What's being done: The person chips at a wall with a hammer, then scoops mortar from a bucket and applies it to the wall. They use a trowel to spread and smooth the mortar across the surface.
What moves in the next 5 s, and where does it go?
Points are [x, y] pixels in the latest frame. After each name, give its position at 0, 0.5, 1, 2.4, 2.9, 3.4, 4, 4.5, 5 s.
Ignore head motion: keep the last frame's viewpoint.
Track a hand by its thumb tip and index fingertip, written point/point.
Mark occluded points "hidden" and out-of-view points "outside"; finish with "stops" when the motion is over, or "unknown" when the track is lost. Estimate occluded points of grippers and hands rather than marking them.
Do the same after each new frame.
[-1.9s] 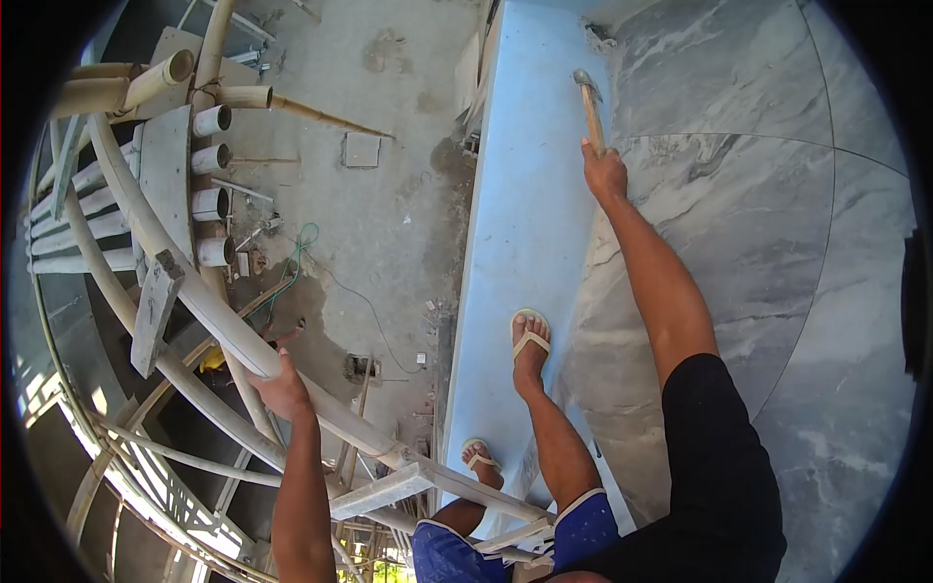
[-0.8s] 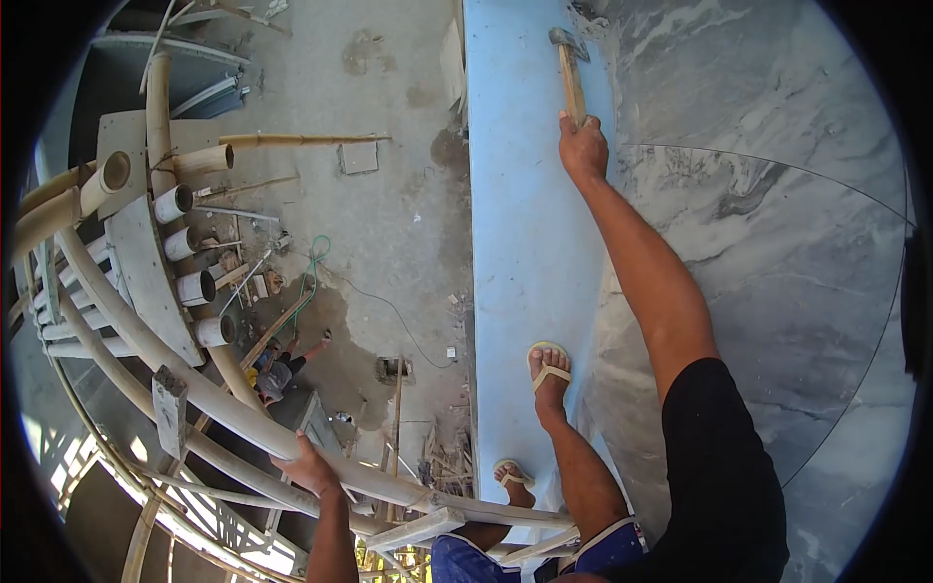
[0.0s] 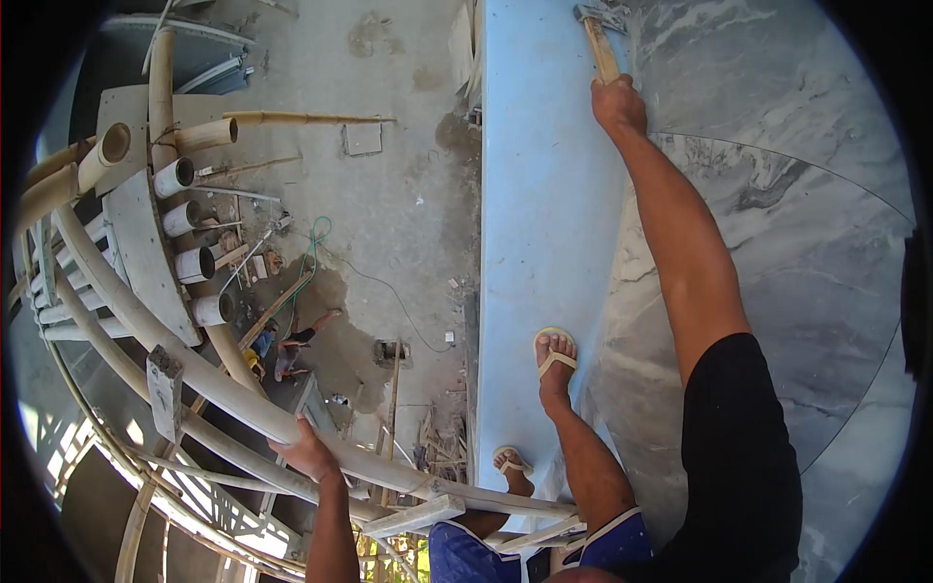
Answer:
wooden-handled hammer: [601, 45] [593, 57] [595, 34] [602, 26] [607, 30] [606, 32] [596, 48] [593, 61] [593, 59]
right hand: [595, 81]/[621, 92] [577, 91]/[609, 100] [576, 67]/[602, 76] [598, 59]/[619, 70] [601, 58]/[623, 68] [597, 58]/[621, 66] [583, 76]/[609, 89] [582, 97]/[608, 107] [573, 94]/[604, 99]

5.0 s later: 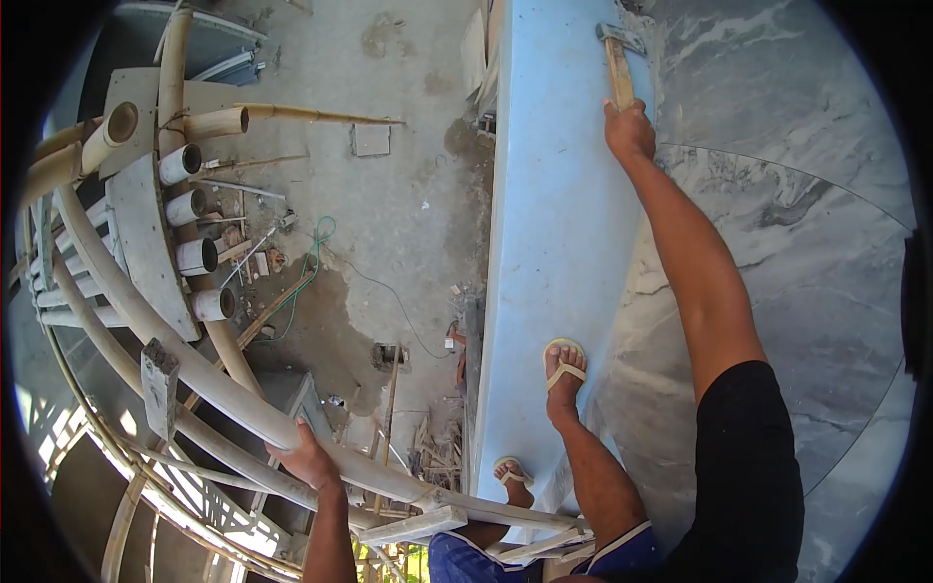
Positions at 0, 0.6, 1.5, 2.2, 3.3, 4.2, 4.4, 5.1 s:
wooden-handled hammer: [618, 67] [630, 43] [634, 36] [632, 35] [630, 36] [639, 39] [642, 42] [630, 49]
right hand: [597, 101]/[627, 108] [621, 69]/[641, 83] [639, 50]/[655, 74] [628, 60]/[642, 78] [626, 61]/[647, 77] [636, 59]/[652, 78] [634, 57]/[653, 75] [617, 76]/[644, 81]

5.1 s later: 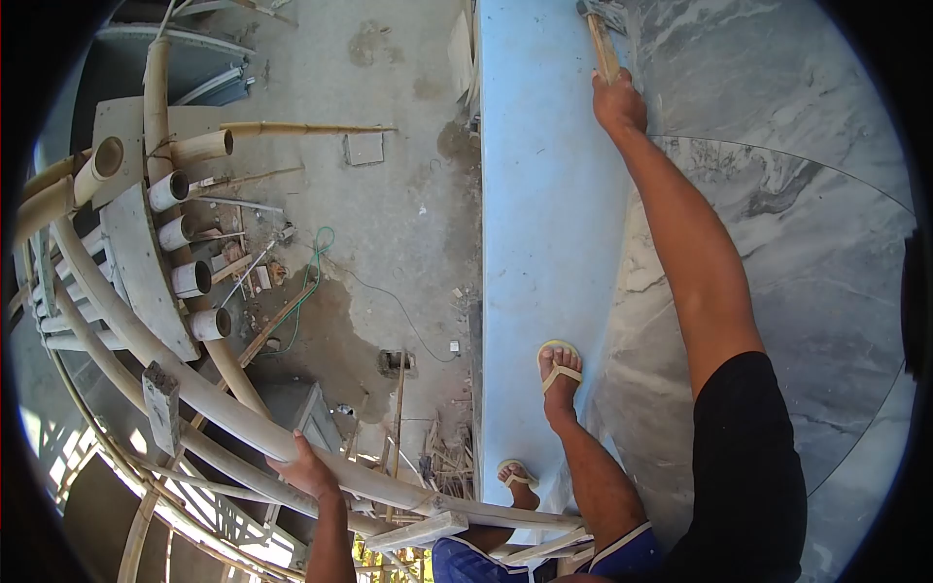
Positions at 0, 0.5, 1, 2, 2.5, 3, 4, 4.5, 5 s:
wooden-handled hammer: [602, 41] [595, 50] [596, 59] [597, 50] [571, 96] [574, 56] [545, 69] [583, 56] [578, 52]
right hand: [591, 70]/[620, 72] [582, 81]/[619, 77] [576, 91]/[618, 84] [581, 73]/[616, 67] [567, 136]/[593, 126] [575, 92]/[601, 79] [531, 117]/[567, 94] [561, 86]/[603, 77] [564, 87]/[600, 75]

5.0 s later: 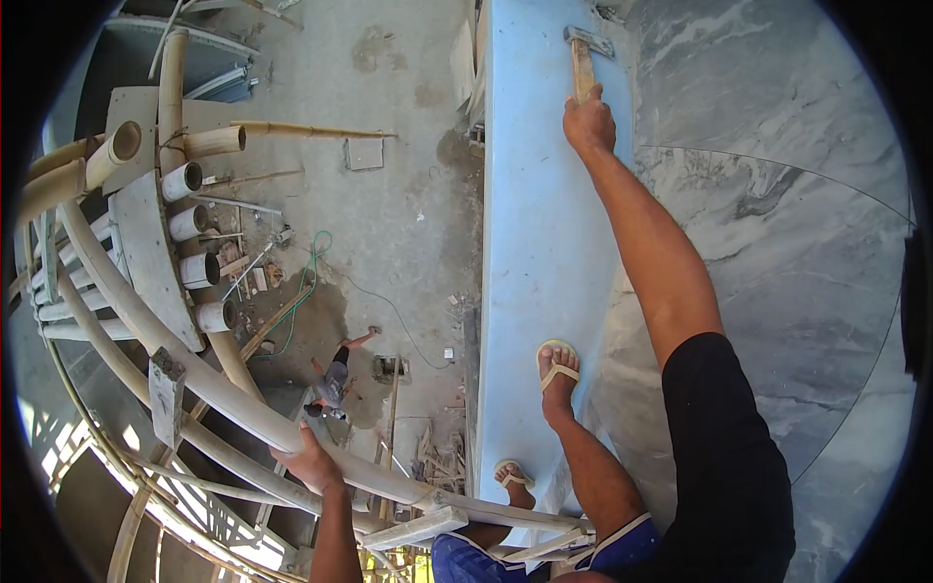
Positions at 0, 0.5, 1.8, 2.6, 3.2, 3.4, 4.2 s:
wooden-handled hammer: [583, 67] [579, 51] [515, 336] outside outside [655, 528] [647, 450]
left hand: [302, 425]/[273, 437] [300, 423]/[271, 435] [301, 431]/[273, 443] outside outside outside [620, 541]/[613, 527]
right hand: [569, 99]/[602, 89] [566, 84]/[597, 74] [508, 384]/[531, 348] outside outside [657, 542]/[666, 539] [639, 458]/[648, 452]

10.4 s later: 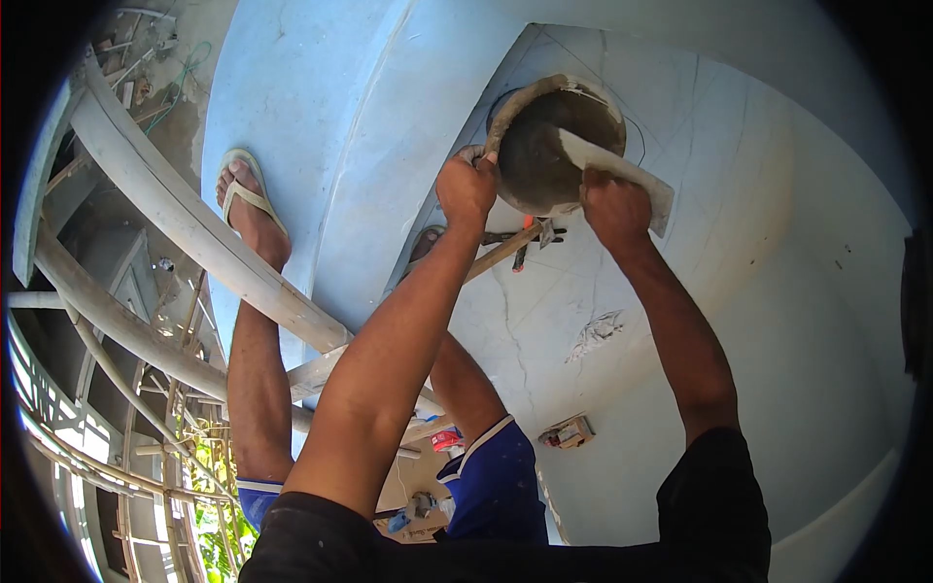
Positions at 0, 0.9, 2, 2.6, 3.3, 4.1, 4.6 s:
flat metal plastering trowel: [615, 172] [612, 131] [591, 176] [553, 167] [571, 222] [584, 259] [324, 19]
left hand: [492, 156]/[483, 155] [490, 160]/[482, 162] [489, 166]/[482, 168] [483, 158]/[472, 160] [464, 215]/[451, 203] [126, 223]/[101, 189] unknown
right hand: [590, 185]/[592, 180] [597, 157]/[596, 146] [577, 195]/[590, 182] [572, 193]/[571, 193] [589, 248]/[581, 258] [606, 299]/[594, 315] [463, 225]/[412, 200]

